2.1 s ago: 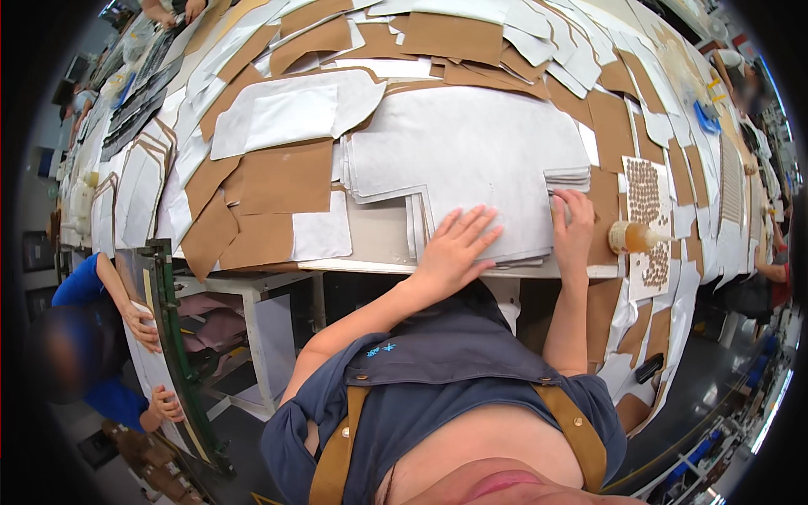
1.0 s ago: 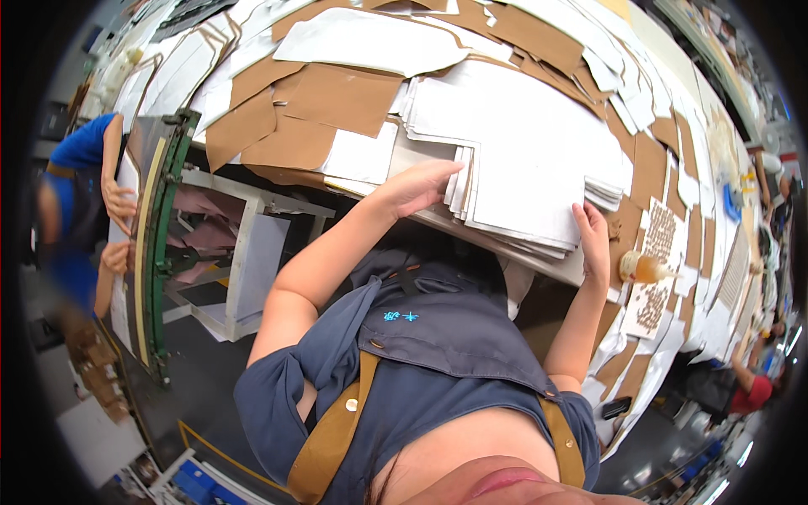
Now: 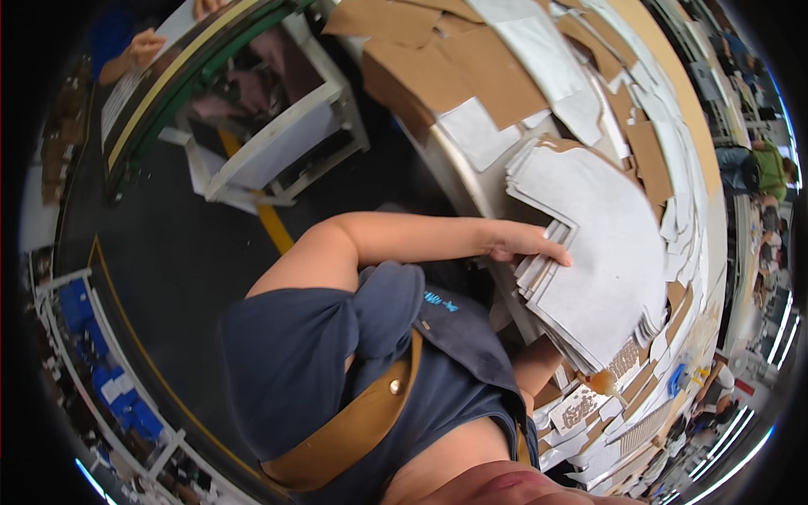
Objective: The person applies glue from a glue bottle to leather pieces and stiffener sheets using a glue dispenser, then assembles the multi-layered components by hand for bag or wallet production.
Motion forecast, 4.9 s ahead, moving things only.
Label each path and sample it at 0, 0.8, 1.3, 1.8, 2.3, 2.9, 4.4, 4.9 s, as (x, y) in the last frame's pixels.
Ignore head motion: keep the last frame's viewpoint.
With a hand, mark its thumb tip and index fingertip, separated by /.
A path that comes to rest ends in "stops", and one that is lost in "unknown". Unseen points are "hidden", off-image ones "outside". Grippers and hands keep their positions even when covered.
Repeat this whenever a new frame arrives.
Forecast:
stack of white-backed leather panels: (596, 246) (581, 231) (575, 244) (570, 248) (545, 253) (560, 249) (371, 180) (322, 216)
left hand: (573, 261)/(569, 265) (536, 219)/(551, 244) (540, 242)/(558, 255) (535, 241)/(551, 247) (501, 193)/(518, 209) (501, 176)/(513, 184) (295, 208)/(295, 177) (275, 205)/(286, 206)
right hand: (588, 252)/(581, 230) (565, 233)/(549, 208) (527, 199)/(499, 184) (505, 198)/(474, 190) (600, 311)/(586, 275) (587, 357)/(584, 326) (448, 261)/(467, 227) (401, 229)/(410, 207)

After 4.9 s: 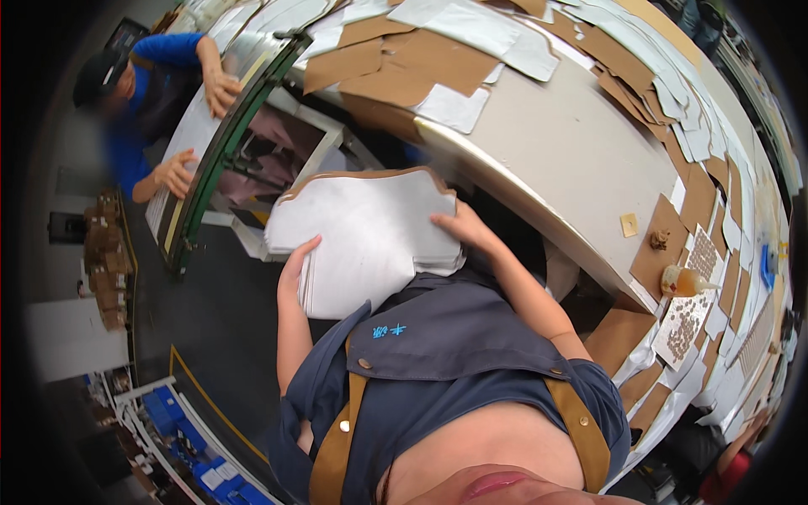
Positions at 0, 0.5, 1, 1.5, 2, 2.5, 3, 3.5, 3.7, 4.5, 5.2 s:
stack of white-backed leather panels: (362, 234) (386, 244) (401, 221) (435, 171) hidden hidden hidden hidden hidden hidden hidden
white-lined leather panel with brown flap: (625, 40) (625, 40) (625, 40) (625, 40) (625, 40) (625, 40) (625, 40) (625, 40) (625, 40) (644, 56) (593, 102)
left hand: (319, 238)/(330, 238) (353, 262)/(371, 265) (385, 232)/(395, 234) (449, 176)/(454, 179) (441, 193)/(437, 188) (397, 201)/(398, 210) (457, 45)/(477, 37) (605, 96)/(610, 89) (609, 81)/(614, 65) (637, 50)/(632, 52) (594, 148)/(599, 141)
right hand: (433, 219)/(436, 200) (429, 194)/(435, 191) (445, 198)/(456, 183) (486, 212)/(487, 199) (475, 207)/(472, 200) (439, 214)/(431, 205) (612, 199)/(609, 189) (599, 213)/(603, 204) (596, 214)/(601, 205) (598, 214)/(600, 204) (622, 209)/(631, 197)

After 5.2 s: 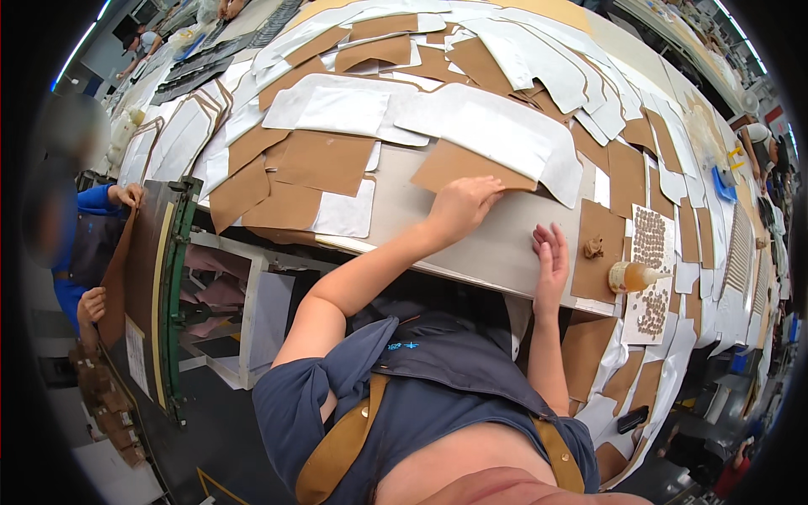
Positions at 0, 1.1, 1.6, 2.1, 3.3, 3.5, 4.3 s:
white-lined leather panel with brown flap: (486, 141) (495, 196) stops
white-lined leather panel with brown flap: (338, 120) (343, 122) (341, 91) (316, 41) (338, 78) stops
bunch of brown and white leather panels: (293, 206) (293, 206) (293, 206) (293, 206) (293, 206) (293, 206) (306, 195)
left hand: (497, 198)/(501, 187) (308, 130)/(301, 138) (295, 69)/(304, 77) (281, 20)/(284, 31) (294, 91)/(302, 87) (262, 194)/(273, 191) (261, 264)/(285, 243)
right hand: (546, 243)/(553, 224) (539, 248)/(537, 234) (535, 250)/(534, 239) (538, 252)/(537, 241) (536, 252)/(532, 241) (540, 250)/(537, 239) (387, 199)/(381, 199)

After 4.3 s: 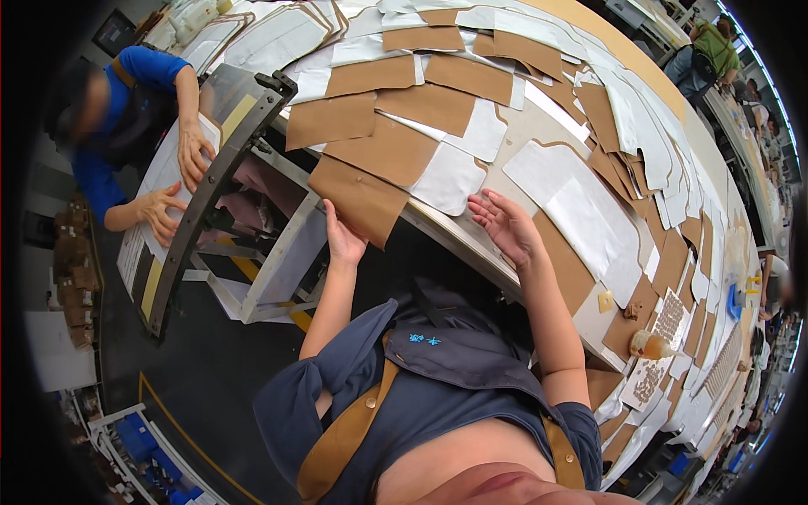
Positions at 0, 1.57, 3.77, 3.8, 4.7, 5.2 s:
bunch of brown and white leather panels: (398, 151) (399, 165) (480, 77) stops
bunch of brown and white leather panels: (341, 96) (341, 96) (341, 96) (341, 96) (417, 109) outside
left hand: (324, 200)/(354, 188) (312, 219)/(333, 207) (345, 182)/(341, 175) (341, 181)/(339, 176) (403, 186)/(414, 174) outside/(506, 6)
right hand: (494, 194)/(481, 190) (478, 134)/(482, 135) (452, 97)/(448, 102) (443, 95)/(439, 101) (465, 20)/(462, 26) outside

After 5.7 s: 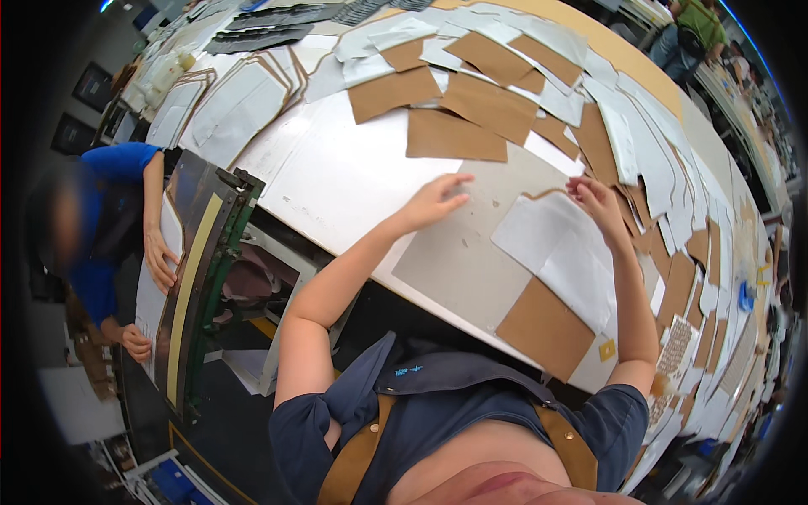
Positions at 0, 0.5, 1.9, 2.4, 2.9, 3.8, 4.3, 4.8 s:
white-lined leather panel with brown flap: (568, 271) (568, 271) (568, 271) (570, 283) (560, 266) (557, 261) (554, 255) (554, 254)
bunch of brown and white leather panels: (457, 133) (461, 134) (495, 106) (513, 124) stops
small yellow square template: (607, 350) (607, 350) (607, 350) (607, 350) (604, 343) (591, 342) stops
amber glue squeeze bottle: (659, 385) (659, 385) (659, 385) (659, 385) (659, 385) (659, 388) (671, 380) (666, 321)
left hand: (467, 193)/(470, 171) (427, 127)/(423, 125) (478, 84)/(469, 89) (554, 270)/(567, 256) (572, 218)/(571, 195) (561, 233)/(556, 216) (565, 223)/(563, 189) (563, 210)/(559, 187)
right hand: (582, 186)/(572, 182) (596, 346)/(594, 336) (570, 344)/(573, 338) (583, 358)/(588, 351) (595, 349)/(615, 343) (634, 375)/(650, 390) (658, 369)/(673, 374) (645, 321)/(668, 320)

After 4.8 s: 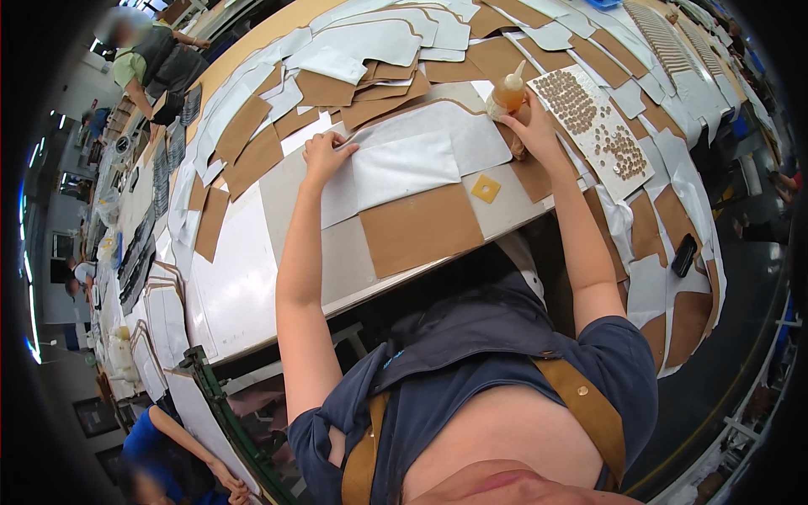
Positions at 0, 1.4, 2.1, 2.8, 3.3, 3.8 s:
small yellow square template: (486, 188) (427, 209) (415, 204) stops
left hand: (357, 148)/(340, 141) (397, 221)/(393, 210) (403, 218)/(396, 198) (406, 220)/(403, 201) stops
right hand: (505, 120)/(524, 92) (429, 217)/(428, 195) (424, 212)/(418, 190) stops

